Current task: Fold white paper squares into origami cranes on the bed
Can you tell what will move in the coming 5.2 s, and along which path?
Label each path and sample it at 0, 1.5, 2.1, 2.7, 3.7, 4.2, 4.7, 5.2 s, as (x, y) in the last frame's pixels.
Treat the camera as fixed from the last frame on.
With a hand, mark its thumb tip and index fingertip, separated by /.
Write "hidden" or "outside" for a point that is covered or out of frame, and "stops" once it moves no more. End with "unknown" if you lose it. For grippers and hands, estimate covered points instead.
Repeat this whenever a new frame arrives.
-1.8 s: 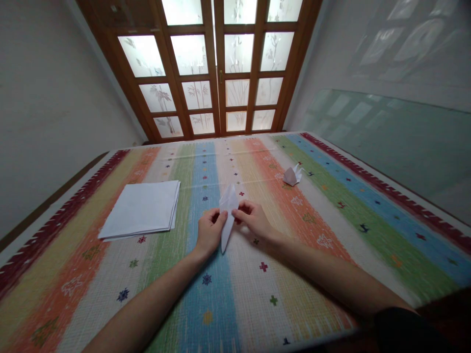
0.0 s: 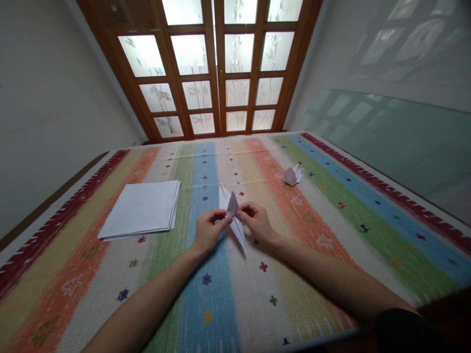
white folded paper crane: (232, 214) (232, 216) (221, 207) (229, 213) (229, 205) (230, 205) (231, 206) (232, 209)
left hand: (232, 218)/(229, 215) (227, 217)/(226, 219) (231, 216)/(227, 210) (227, 213)/(222, 212) (235, 220)/(230, 227) (229, 216)/(223, 219) (234, 219)/(226, 216) (238, 225)/(230, 218)
right hand: (235, 212)/(238, 214) (234, 216)/(240, 206) (227, 232)/(222, 213) (233, 221)/(230, 220) (235, 211)/(240, 215) (231, 215)/(238, 215) (230, 220)/(234, 220) (232, 219)/(235, 220)

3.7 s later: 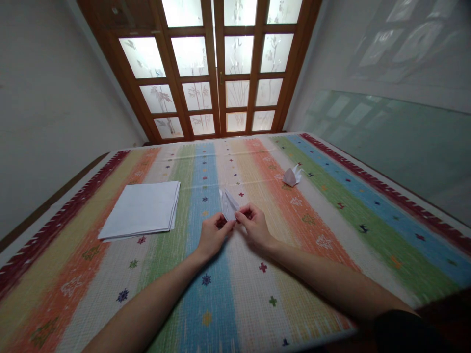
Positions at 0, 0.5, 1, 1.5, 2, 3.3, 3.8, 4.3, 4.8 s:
left hand: (235, 221)/(230, 228) (229, 216)/(223, 220) (233, 220)/(226, 217) (238, 226)/(229, 218) (238, 224)/(233, 216) (231, 219)/(221, 205) (231, 222)/(228, 220) (229, 219)/(225, 212) (229, 221)/(228, 211)
right hand: (234, 212)/(239, 215) (231, 215)/(238, 215) (230, 221)/(234, 220) (232, 220)/(234, 221) (231, 224)/(239, 221) (234, 215)/(236, 214) stops

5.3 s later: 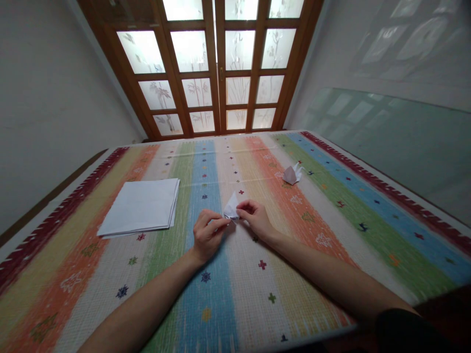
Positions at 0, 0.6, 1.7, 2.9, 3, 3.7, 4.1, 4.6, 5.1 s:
white folded paper crane: (232, 208) (232, 212) (241, 221) (238, 206) (239, 207) (232, 205) (234, 202) (243, 208) (239, 229)
left hand: (227, 222)/(231, 223) (232, 231)/(237, 231) (235, 234)/(239, 235) (220, 218)/(224, 219) (221, 216)/(224, 218) (214, 211)/(216, 216) (216, 210)/(214, 214) (225, 230)/(222, 223) (241, 229)/(241, 226)
right hand: (237, 211)/(237, 210) (238, 213)/(236, 211) (241, 205)/(241, 202) (247, 201)/(249, 197) (247, 201)/(249, 197) (247, 197)/(250, 192) (251, 193)/(254, 189) (251, 191)/(255, 188) (237, 206)/(238, 202)

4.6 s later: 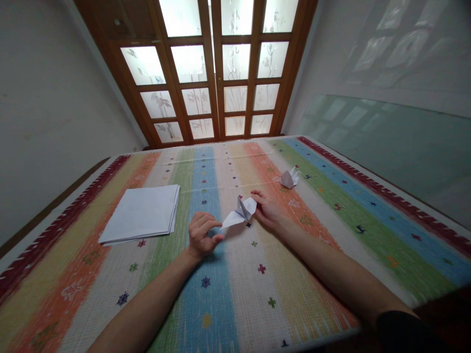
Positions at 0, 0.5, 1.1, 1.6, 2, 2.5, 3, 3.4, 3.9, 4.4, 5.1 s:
white folded paper crane: (241, 213) (238, 233) (227, 225) (229, 228) (230, 232) (230, 233) (228, 229) (228, 229) (226, 228) (223, 228) (232, 223)
left hand: (224, 234)/(222, 228) (240, 234)/(240, 230) (230, 221)/(229, 222) (233, 224)/(229, 227) (235, 225)/(231, 230) (233, 223)/(233, 227) (231, 221)/(230, 226) (230, 221)/(231, 226) (230, 220)/(230, 223) (226, 219)/(227, 223) (233, 226)/(229, 212)
right hand: (249, 195)/(253, 193) (235, 210)/(236, 207) (237, 213)/(230, 209) (232, 219)/(228, 222) (234, 221)/(226, 223) (234, 221)/(228, 220) (235, 221)/(228, 224) (237, 223)/(232, 225) (235, 219)/(232, 223) (233, 218)/(232, 219) (236, 217)/(239, 221)

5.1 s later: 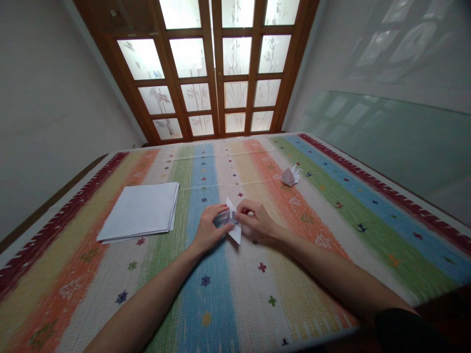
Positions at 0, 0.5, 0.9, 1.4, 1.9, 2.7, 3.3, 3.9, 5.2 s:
white folded paper crane: (232, 222) (233, 226) (234, 226) (237, 225) (228, 217) (228, 204) (231, 206) (234, 206) (240, 204)
left hand: (233, 224)/(229, 210) (238, 234)/(234, 213) (238, 238)/(235, 213) (217, 215)/(223, 204) (218, 210)/(214, 205) (211, 204)/(205, 202) (211, 205)/(209, 202) (221, 211)/(222, 217) (221, 212)/(221, 220)
right hand: (236, 215)/(239, 219) (235, 215)/(237, 219) (236, 215)/(239, 220) (238, 211)/(239, 214) (236, 212)/(236, 209) (243, 201)/(247, 199) (246, 200)/(248, 198) (246, 199)/(247, 199) (254, 189)/(254, 194)

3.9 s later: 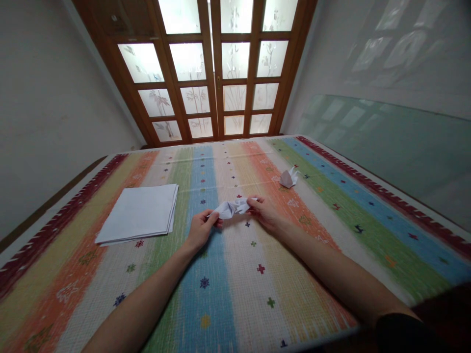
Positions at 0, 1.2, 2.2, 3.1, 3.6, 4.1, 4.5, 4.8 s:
white folded paper crane: (233, 208) (239, 206) (310, 169) (307, 179) stops
left hand: (220, 213)/(221, 219) (221, 214)/(220, 222) (224, 218)/(223, 225) (214, 209)/(215, 214) (182, 203)/(167, 197) (175, 206)/(167, 207) (175, 207)/(168, 203) (168, 207)/(165, 206)
right hand: (245, 201)/(246, 201) (253, 191)/(253, 196) (314, 178)/(318, 178) (315, 188)/(324, 187) (279, 196)/(282, 192) (260, 207)/(259, 203) (260, 205)/(260, 203) (264, 203)/(264, 201)

